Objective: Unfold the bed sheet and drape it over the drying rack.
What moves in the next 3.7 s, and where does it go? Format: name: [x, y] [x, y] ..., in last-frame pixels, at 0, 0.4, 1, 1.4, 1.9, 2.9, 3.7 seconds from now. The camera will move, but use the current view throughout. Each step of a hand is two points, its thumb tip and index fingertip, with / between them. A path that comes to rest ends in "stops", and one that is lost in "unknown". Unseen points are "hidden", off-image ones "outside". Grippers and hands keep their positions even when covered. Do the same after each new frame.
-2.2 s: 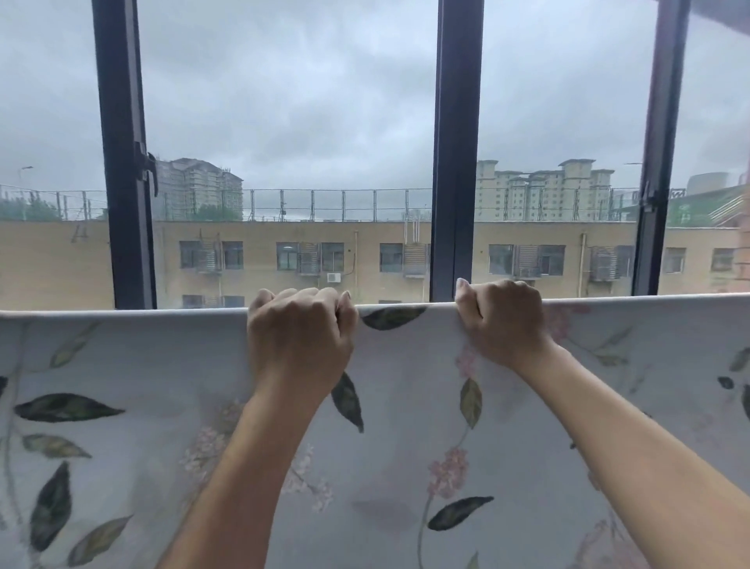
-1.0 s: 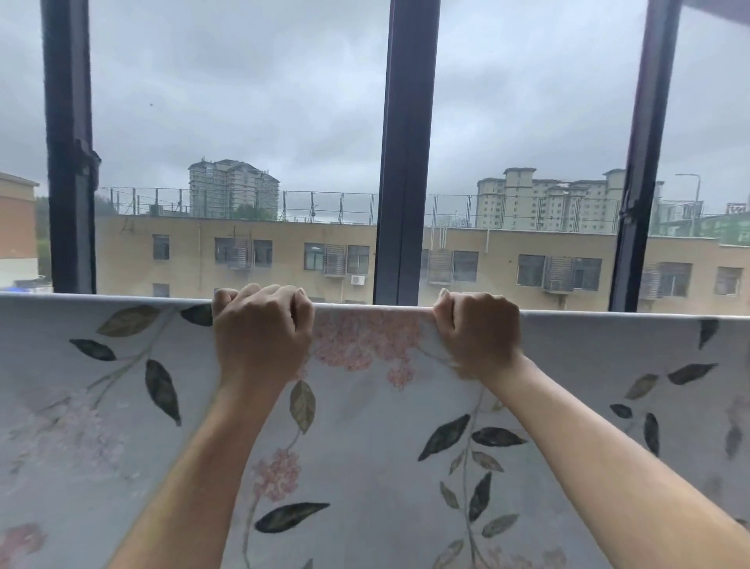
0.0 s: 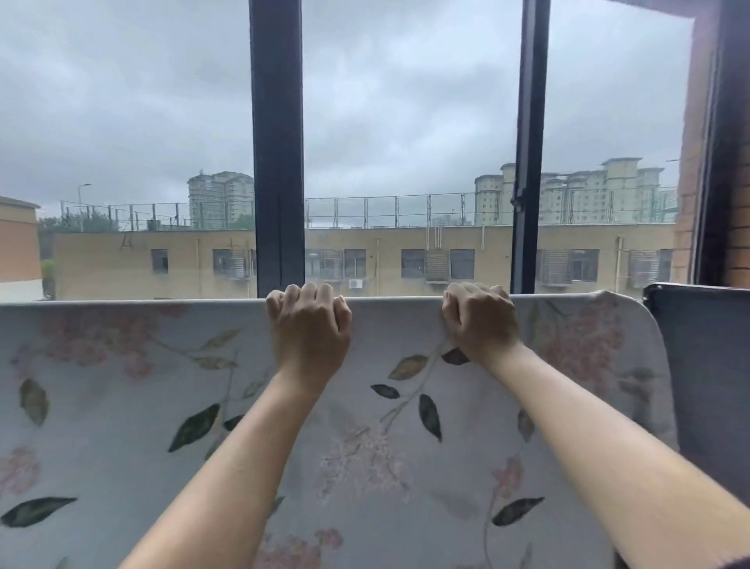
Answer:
white floral bed sheet: [340, 440] [461, 432] [534, 415] [544, 439] [559, 448] [578, 466] [582, 415]
left hand: [334, 299]/[326, 317] [470, 300]/[459, 314] [579, 282]/[567, 296] [572, 288]/[574, 291] [567, 285]/[574, 285] [655, 341]/[625, 337] [707, 473]/[713, 486]
right hand: [450, 292]/[453, 312] [555, 293]/[556, 309] [637, 377]/[624, 377] [648, 419]/[656, 423] [650, 409]/[655, 415] [676, 459]/[674, 464] [713, 510]/[708, 563]

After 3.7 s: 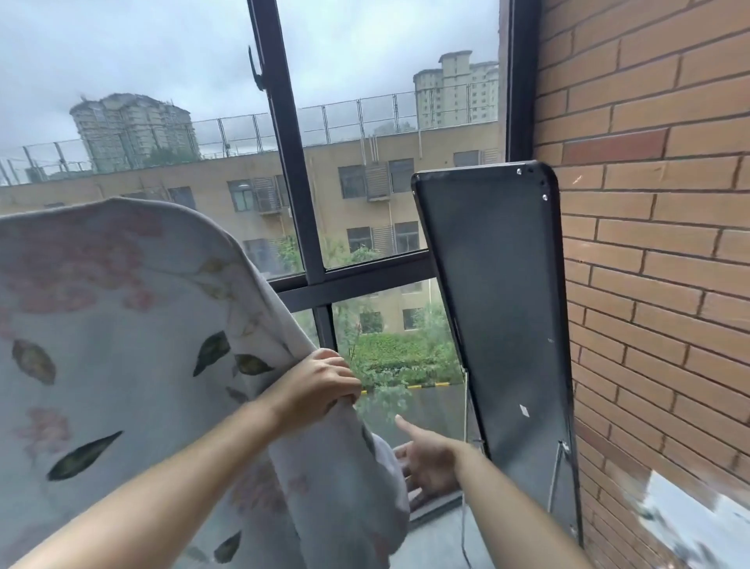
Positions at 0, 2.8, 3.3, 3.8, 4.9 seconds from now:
white floral bed sheet: [164, 364] [267, 329] [270, 324] [271, 343] [127, 417]
right hand: [395, 416]/[375, 469] [505, 129]/[492, 127] [505, 127]/[491, 126] [501, 157]/[489, 157] [369, 412]/[381, 395]

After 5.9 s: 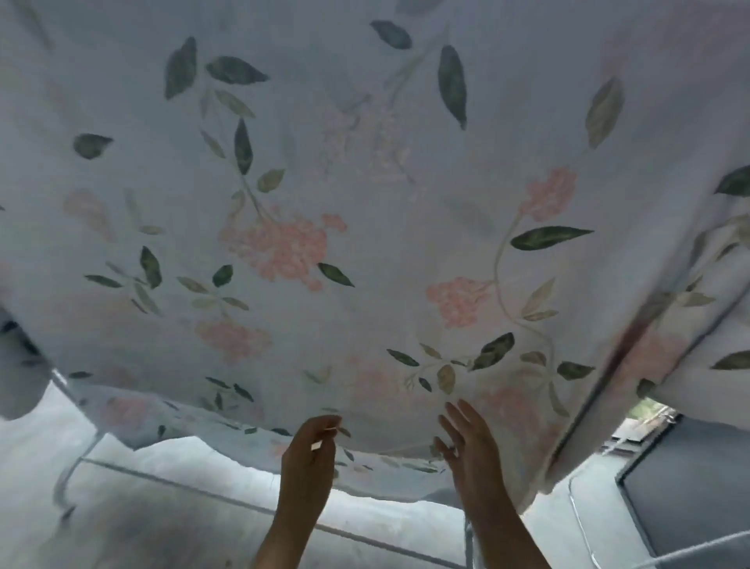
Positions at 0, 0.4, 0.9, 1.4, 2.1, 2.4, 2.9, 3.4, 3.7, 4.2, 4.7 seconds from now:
white floral bed sheet: [352, 235] [352, 235] [352, 235] [352, 235] outside outside outside outside outside outside outside
left hand: [326, 442]/[342, 423] [126, 443]/[135, 416] outside outside outside outside outside outside outside outside outside
right hand: [458, 412]/[454, 403] [235, 363]/[234, 354] outside outside outside outside outside outside outside outside outside

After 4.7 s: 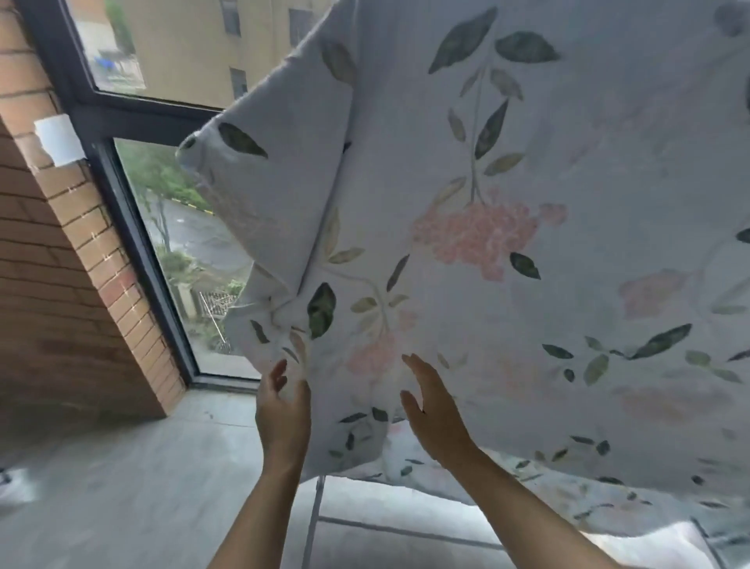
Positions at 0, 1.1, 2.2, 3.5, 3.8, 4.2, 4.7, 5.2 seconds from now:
white floral bed sheet: [504, 258] [403, 397] [390, 400] [400, 384] [409, 379] [439, 364] [439, 371] [444, 369]
left hand: [302, 377]/[286, 360] [298, 473]/[297, 463] [283, 477]/[276, 465] [304, 494]/[306, 491] [321, 493]/[324, 492] [406, 502]/[406, 495] [400, 488]/[399, 486] [393, 491]/[393, 491]
right hand: [403, 391]/[401, 357] [394, 439]/[390, 435] [366, 473]/[366, 459] [388, 484]/[391, 477] [396, 490]/[400, 478] [469, 493]/[469, 487] [464, 496]/[463, 489] [460, 501]/[459, 497]

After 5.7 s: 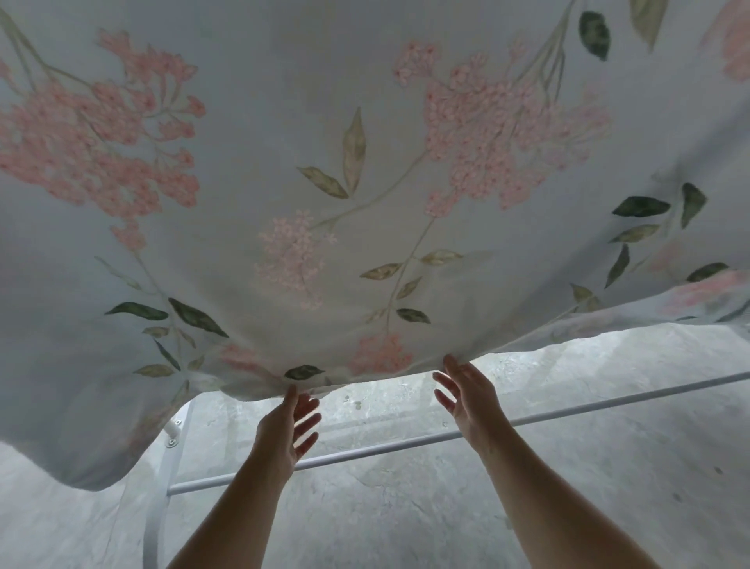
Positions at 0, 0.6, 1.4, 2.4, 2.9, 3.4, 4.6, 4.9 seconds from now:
white floral bed sheet: [363, 194] [488, 133] [488, 133] [488, 133] [505, 171] [516, 178] [527, 197] [531, 204]
left hand: [300, 388]/[314, 398] [386, 364]/[399, 370] [514, 313]/[524, 317] [540, 334]/[533, 331] [522, 309]/[522, 311] [506, 325]/[513, 328] [502, 339]/[511, 344] [501, 348]/[510, 354]
right hand: [443, 359]/[441, 359] [472, 335]/[472, 338] [645, 292]/[634, 295] [636, 295]/[621, 289] [618, 283]/[608, 282] [605, 312]/[599, 314] [574, 324]/[575, 325] [570, 334]/[572, 336]

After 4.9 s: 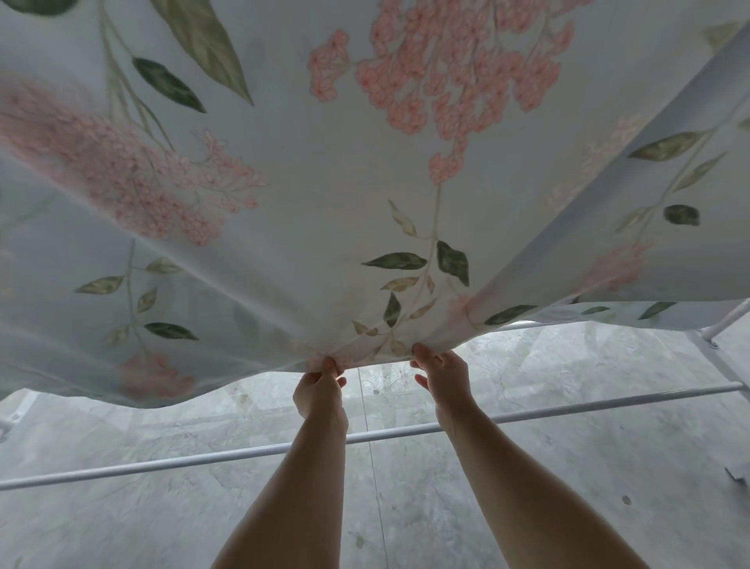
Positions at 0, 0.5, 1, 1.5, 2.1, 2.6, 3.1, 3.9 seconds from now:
white floral bed sheet: [375, 182] [481, 128] [549, 128] [609, 131] [651, 121] [601, 153] [645, 140] [658, 149]
left hand: [334, 359]/[339, 366] [470, 343]/[484, 361] [579, 286]/[563, 277] [544, 263]/[546, 262] [644, 271]/[634, 269] [579, 293]/[585, 301] [669, 265]/[646, 264] [640, 283]/[623, 290]
right hand: [414, 346]/[414, 349] [562, 355]/[561, 345] [675, 280]/[668, 273] [745, 246]/[735, 241] outside/[736, 262] [698, 289]/[694, 291] outside outside

